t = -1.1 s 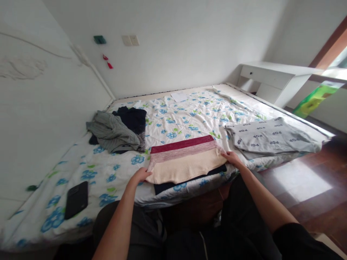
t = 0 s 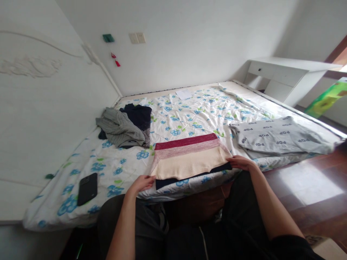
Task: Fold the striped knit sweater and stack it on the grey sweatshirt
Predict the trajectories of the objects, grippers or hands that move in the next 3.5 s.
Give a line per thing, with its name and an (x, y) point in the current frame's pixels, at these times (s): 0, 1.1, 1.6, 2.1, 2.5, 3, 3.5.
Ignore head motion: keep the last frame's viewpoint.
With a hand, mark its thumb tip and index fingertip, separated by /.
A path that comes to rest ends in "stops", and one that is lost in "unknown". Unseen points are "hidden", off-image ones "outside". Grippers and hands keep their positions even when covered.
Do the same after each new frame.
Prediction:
striped knit sweater: (190, 160) (250, 129) (271, 133) stops
left hand: (160, 177)/(154, 181) (217, 117)/(217, 117) (228, 147)/(225, 143) unknown

